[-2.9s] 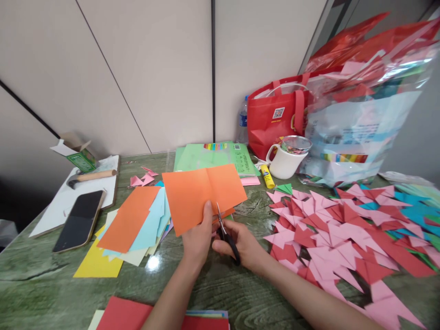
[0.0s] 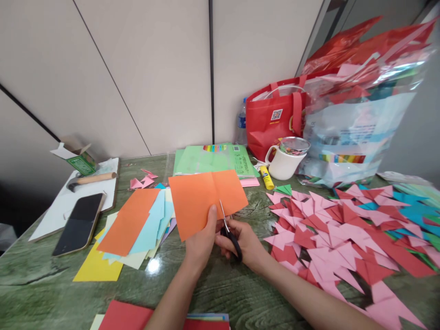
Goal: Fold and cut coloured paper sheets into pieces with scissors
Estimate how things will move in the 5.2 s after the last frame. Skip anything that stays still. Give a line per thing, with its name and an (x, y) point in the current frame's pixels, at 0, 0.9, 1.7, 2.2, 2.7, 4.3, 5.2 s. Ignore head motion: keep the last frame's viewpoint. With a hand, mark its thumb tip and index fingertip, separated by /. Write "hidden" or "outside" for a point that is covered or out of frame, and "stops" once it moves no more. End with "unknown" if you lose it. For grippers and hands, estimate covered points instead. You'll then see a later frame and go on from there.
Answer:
black-handled scissors: (229, 234) (233, 231) (233, 231) (233, 230) (232, 230) hidden (252, 212)
orange paper sheet: (205, 202) (207, 203) (208, 202) (209, 202) (209, 203) (236, 221) (217, 219)
left hand: (212, 207)/(210, 205) (219, 211)/(213, 206) (216, 210)/(218, 215) (217, 210)/(215, 208) (218, 210)/(217, 212) (215, 207)/(220, 212) (198, 197)/(213, 204)
right hand: (212, 240)/(217, 237) (215, 240)/(221, 231) (214, 236)/(221, 233) (214, 235)/(221, 234) (216, 233)/(223, 237) (243, 219)/(239, 214) (237, 211)/(237, 202)

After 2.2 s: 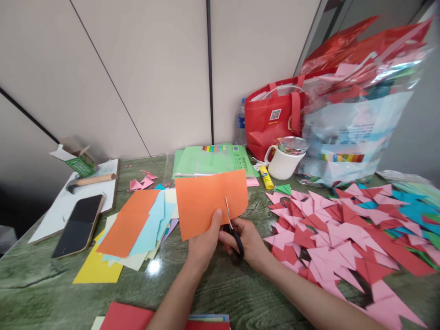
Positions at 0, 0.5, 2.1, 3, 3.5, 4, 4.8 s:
black-handled scissors: (232, 230) (232, 230) hidden (252, 212) (255, 215) (234, 236) (217, 323)
orange paper sheet: (208, 203) (208, 203) (236, 222) (216, 220) (223, 195) (211, 195) (192, 195)
left hand: (216, 210)/(214, 208) (218, 210)/(216, 212) (214, 207)/(220, 213) (197, 197)/(212, 204) (236, 227)/(233, 206) unknown
right hand: (214, 236)/(221, 235) (216, 234)/(223, 237) (242, 219)/(238, 215) (237, 211)/(236, 202) (242, 207)/(248, 202) (216, 244)/(217, 232) outside

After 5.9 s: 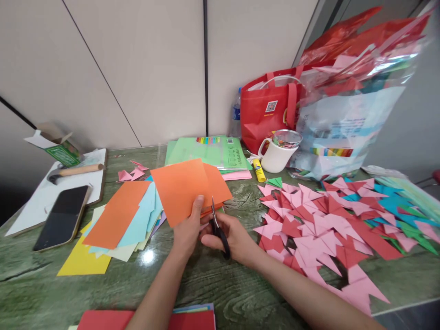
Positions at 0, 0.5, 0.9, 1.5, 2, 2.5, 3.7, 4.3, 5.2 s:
left hand: (199, 197)/(191, 194) (198, 196)/(192, 193) (199, 197)/(193, 193) (198, 197)/(192, 193) (200, 197)/(194, 193) (197, 198)/(193, 192) (197, 198)/(193, 192) (202, 201)/(201, 195) (203, 201)/(201, 197)
right hand: (202, 244)/(204, 228) (207, 237)/(206, 222) (206, 242)/(205, 226) (205, 240)/(206, 225) (204, 235)/(205, 230) (204, 233)/(205, 228) (204, 230)/(206, 229) (204, 233)/(204, 221) (205, 229)/(207, 223)

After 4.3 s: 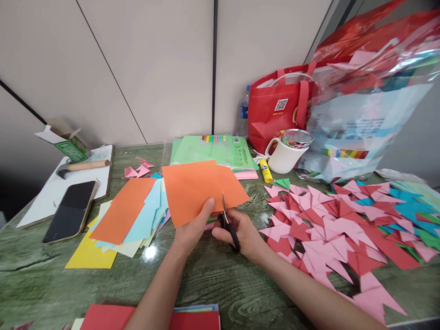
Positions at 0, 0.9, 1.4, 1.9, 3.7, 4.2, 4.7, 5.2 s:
black-handled scissors: (228, 224) (228, 223) (228, 222) (229, 221) (235, 219) (234, 218) (231, 218) (247, 225)
orange paper sheet: (199, 192) (197, 191) (198, 191) (200, 190) hidden hidden hidden (188, 189)
orange paper offcut: hidden hidden hidden hidden hidden hidden (237, 191) (230, 198)
right hand: (211, 232)/(210, 220) (212, 228)/(213, 222) (213, 226)/(216, 226) (213, 225)/(216, 224) (216, 221)/(221, 222) (217, 221)/(220, 220) (215, 221)/(220, 225) (229, 220)/(237, 206)

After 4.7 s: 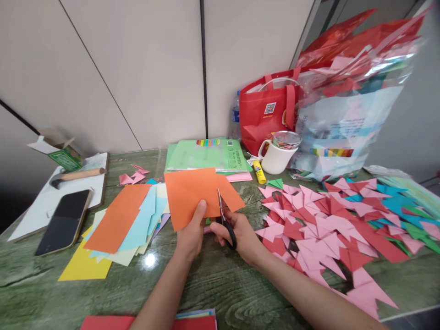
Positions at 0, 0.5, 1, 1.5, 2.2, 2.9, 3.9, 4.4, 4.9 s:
black-handled scissors: (225, 221) (240, 227) (238, 215) (253, 210) (243, 212) (244, 211) (246, 207) (245, 205) (238, 206)
orange paper sheet: hidden (183, 194) (194, 195) (208, 200) (126, 221) (127, 237) stops
orange paper offcut: (230, 194) (222, 202) (227, 203) (224, 189) (94, 222) (90, 226) stops
right hand: (209, 225)/(214, 228) (223, 223)/(230, 209) (231, 209)/(240, 201) (237, 206)/(250, 201) (230, 208)/(241, 200) (230, 207)/(240, 199) (233, 202)/(239, 196) (232, 203)/(238, 197) (225, 206)/(229, 199)

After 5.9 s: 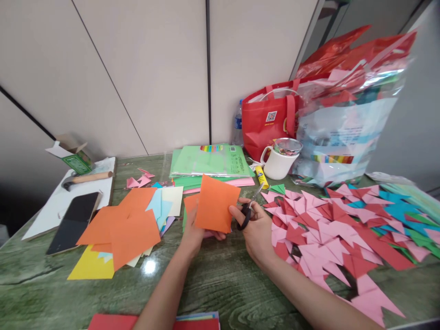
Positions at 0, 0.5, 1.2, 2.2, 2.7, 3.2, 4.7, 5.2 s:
black-handled scissors: (250, 206) (246, 213) (253, 205) (219, 232) (219, 230) (220, 229) (220, 234) (220, 233)
folded orange paper sheet: (217, 204) (218, 207) (209, 198) (184, 186) (190, 192) (189, 191) (196, 196) (196, 197)
left hand: (210, 206)/(223, 212) (213, 208)/(226, 222) (176, 201)/(193, 186) (194, 195)/(182, 183) (198, 202)/(195, 199) (199, 200)/(195, 198) (205, 206)/(201, 201) (203, 203)/(204, 204)
right hand: (233, 208)/(240, 201) (232, 210)/(238, 202) (239, 204)/(246, 198) (206, 246)/(210, 231) (208, 241)/(208, 232) (209, 239)/(209, 230) (207, 248)/(210, 233) (208, 248)/(210, 234)

